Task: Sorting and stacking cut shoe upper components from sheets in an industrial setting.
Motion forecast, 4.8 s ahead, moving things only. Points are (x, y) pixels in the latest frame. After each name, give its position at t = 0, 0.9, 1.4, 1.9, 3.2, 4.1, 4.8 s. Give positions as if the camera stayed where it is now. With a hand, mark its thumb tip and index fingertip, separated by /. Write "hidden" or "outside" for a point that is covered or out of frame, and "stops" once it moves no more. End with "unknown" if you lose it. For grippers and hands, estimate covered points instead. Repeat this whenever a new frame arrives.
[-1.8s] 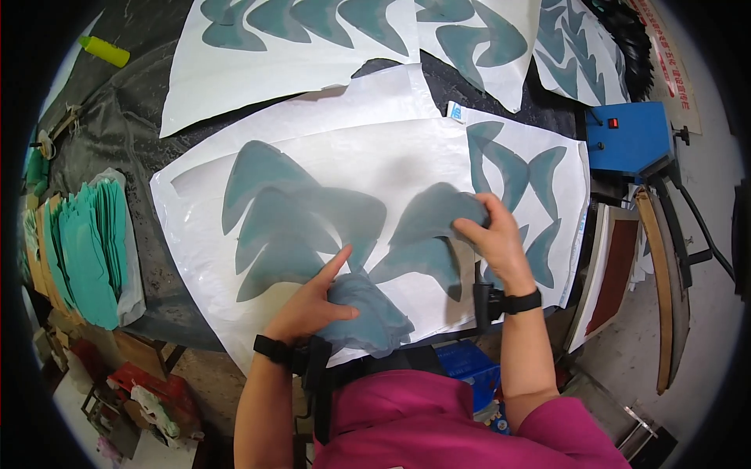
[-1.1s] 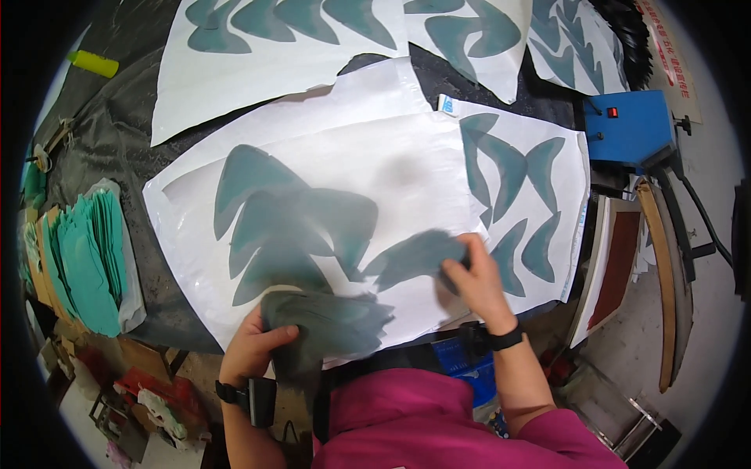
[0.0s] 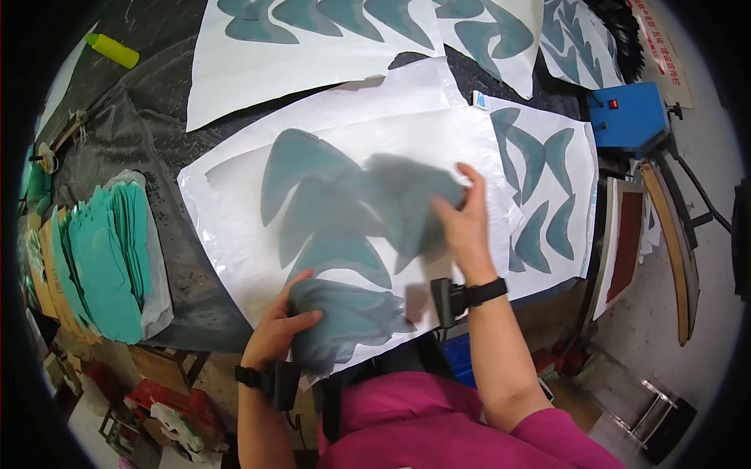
stack of teal shoe upper pieces: (343, 319) (336, 319) (312, 288) (327, 314) (325, 367) (312, 310) (331, 341)
teal shoe upper piece: (417, 199) (396, 209) (423, 310) hidden hidden hidden hidden
teal shoe upper piece: (319, 209) (319, 209) (319, 209) (319, 209) (310, 239) hidden hidden
teal shoe upper piece: (296, 158) (296, 158) (296, 158) (296, 158) (296, 158) (282, 194) (334, 179)
left hand: (318, 318)/(311, 273) (320, 316)/(318, 273) (286, 292)/(290, 260) (316, 311)/(314, 276) (299, 362)/(305, 332) (303, 302)/(292, 249) (318, 338)/(315, 288)
right hand: (429, 202)/(449, 173) (412, 217)/(424, 187) (438, 303)/(431, 226) (374, 271)/(367, 235) (328, 217)/(329, 212) (298, 197)/(301, 156) (337, 185)/(342, 172)

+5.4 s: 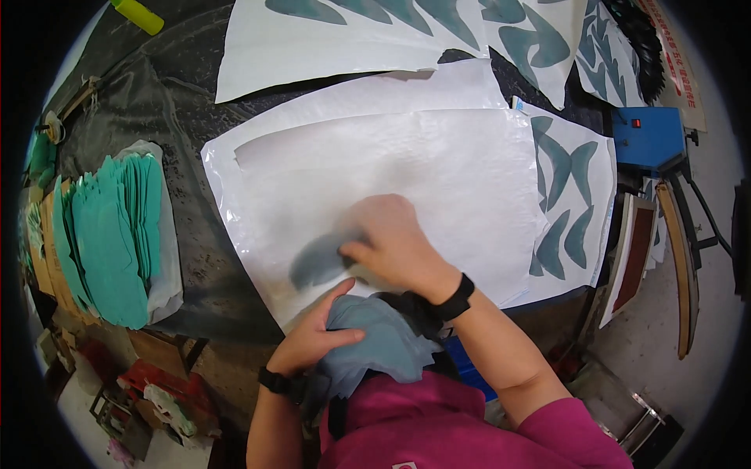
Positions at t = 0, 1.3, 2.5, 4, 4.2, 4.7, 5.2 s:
stack of teal shoe upper pieces: (373, 340) (298, 275) (354, 291) (451, 327) (472, 318) (504, 306) (476, 323)
white backing sheet: (393, 211) (393, 211) (393, 211) (393, 211) (393, 211) (413, 193) (369, 202)
teal shoe upper piece: hidden (368, 331) (422, 390) hidden hidden hidden hidden
left hand: (363, 338)/(352, 287) (255, 288)/(271, 267) (331, 284)/(328, 251) (442, 322)/(429, 284) (467, 313)/(455, 276) (502, 309)/(512, 274) (470, 333)/(476, 307)
right hand: (351, 244)/(357, 224) (386, 316)/(374, 297) (436, 370)/(427, 359) (610, 457)/(641, 459) (626, 391)/(624, 394) (532, 240)/(524, 223) (514, 324)/(512, 310)

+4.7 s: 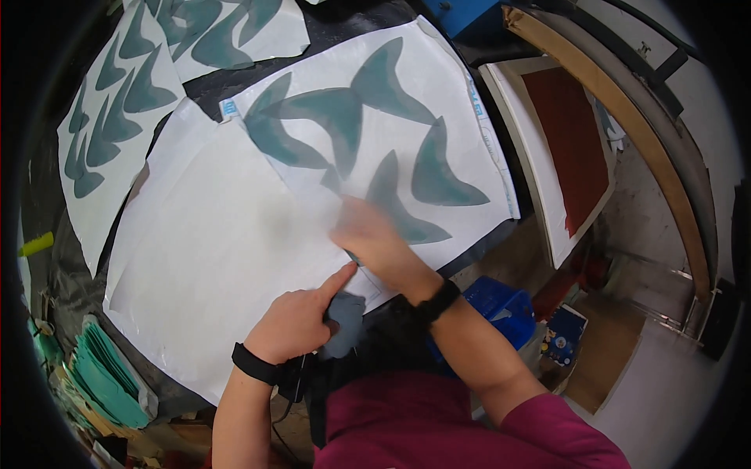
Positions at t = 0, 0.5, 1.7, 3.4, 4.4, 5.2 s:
stack of teal shoe upper pieces: (343, 324) (310, 355) hidden (237, 351) (208, 317) (222, 324)
white backing sheet: (229, 246) (188, 286) (153, 286) hidden hidden hidden
white backing sheet: (375, 147) (375, 147) (347, 217) (251, 284) stops
teal shoe upper piece: (334, 114) (334, 114) (334, 114) (256, 240) (226, 292) hidden
teal shoe upper piece: (270, 127) (270, 127) (270, 127) (270, 127) (270, 127) (211, 207)
left hand: (334, 331)/(347, 277) (305, 368)/(303, 339) (321, 371)/(325, 336) (210, 363)/(211, 335) (202, 335)/(199, 312) (212, 335)/(195, 307)
right hand: (333, 233)/(335, 210) (354, 345)/(342, 329) (382, 347)/(356, 343) (274, 276)/(255, 267) (213, 324)/(215, 308) (208, 206)/(198, 179)

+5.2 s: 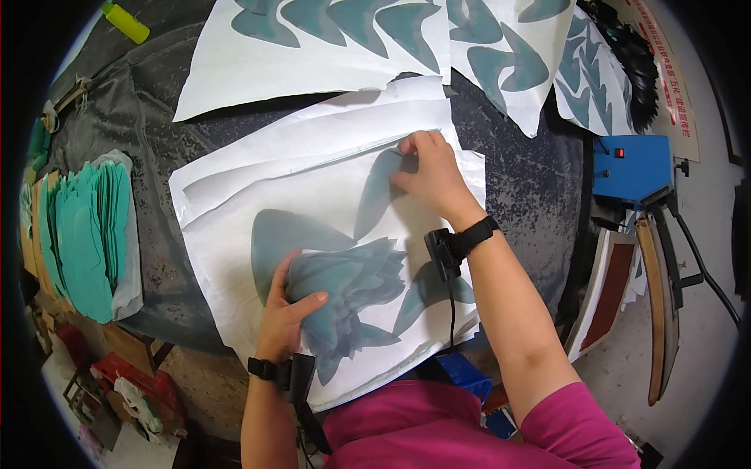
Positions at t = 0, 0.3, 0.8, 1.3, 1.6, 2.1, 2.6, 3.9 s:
stack of teal shoe upper pieces: (338, 291) (338, 292) (299, 300) (298, 283) (301, 286) (354, 339) (254, 315) (256, 249)
teal shoe upper piece: (425, 288) (425, 288) (423, 293) (437, 327) (467, 320) (359, 323) hidden hidden
teal shoe upper piece: (279, 234) (279, 234) (279, 234) (279, 234) (279, 234) (279, 234) (288, 236) (337, 296)
left hand: (326, 297)/(303, 253) (323, 303)/(300, 250) (270, 301)/(261, 253) (273, 291)/(253, 245) (275, 295)/(256, 245) (340, 316)/(337, 279) (229, 311)/(237, 275) (221, 248)/(233, 220)
right hand: (395, 179)/(406, 151) (419, 188)/(417, 170) (442, 288)/(434, 264) (459, 321)/(451, 318) (484, 301)/(472, 289) (365, 328)/(356, 294) (312, 237)/(319, 214) (347, 314)/(344, 285)

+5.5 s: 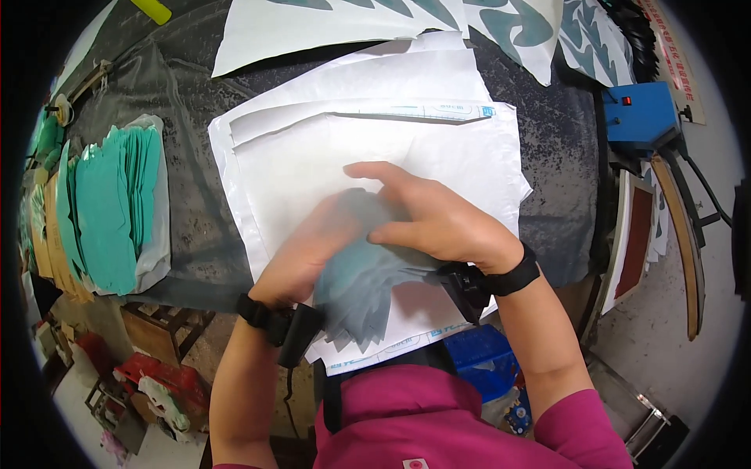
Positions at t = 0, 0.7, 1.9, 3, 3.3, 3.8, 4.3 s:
stack of teal shoe upper pieces: (361, 267) (336, 189) (314, 189) (338, 227) (235, 268) (180, 320) (292, 242)
white backing sheet: (340, 21) (340, 21) (340, 21) (420, 77) (408, 177) (375, 197) (366, 189)
teal shoe upper piece: hidden hidden outside outside outside outside (445, 108)
left hand: (353, 221)/(359, 195) (297, 188)/(293, 174) (266, 191)/(254, 181) (302, 212)/(295, 185) (199, 279)/(192, 246) (164, 322)/(166, 296) (248, 227)/(270, 220)
right hand: (381, 233)/(362, 170) (361, 277)/(353, 262) (429, 135)/(431, 131) (498, 200)/(488, 169) (391, 317)/(383, 277) (288, 322)/(275, 281) (450, 129)/(460, 103)

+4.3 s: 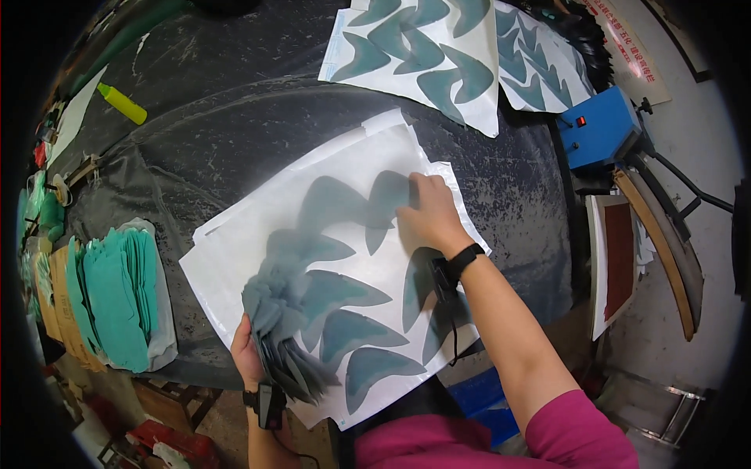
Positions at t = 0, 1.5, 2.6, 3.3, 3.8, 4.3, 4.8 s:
stack of teal shoe upper pieces: (279, 328) (276, 305) (257, 317) (253, 311) (260, 312) (258, 289) (252, 292)
teal shoe upper piece: (390, 197) (312, 230) (300, 277) (321, 315) (318, 332) (309, 359) (383, 308)
left hand: (241, 318)/(258, 311) (241, 310)/(252, 295) (230, 323)/(239, 311) (234, 316)/(240, 301) (231, 310)/(240, 292) (222, 291)/(242, 271) (217, 293)/(236, 276)
right hand: (405, 208)/(412, 180) (339, 234)/(345, 209) (333, 267)/(322, 245) (363, 313)/(350, 281) (365, 334)/(363, 318) (366, 368)/(358, 346) (435, 327)/(428, 307)

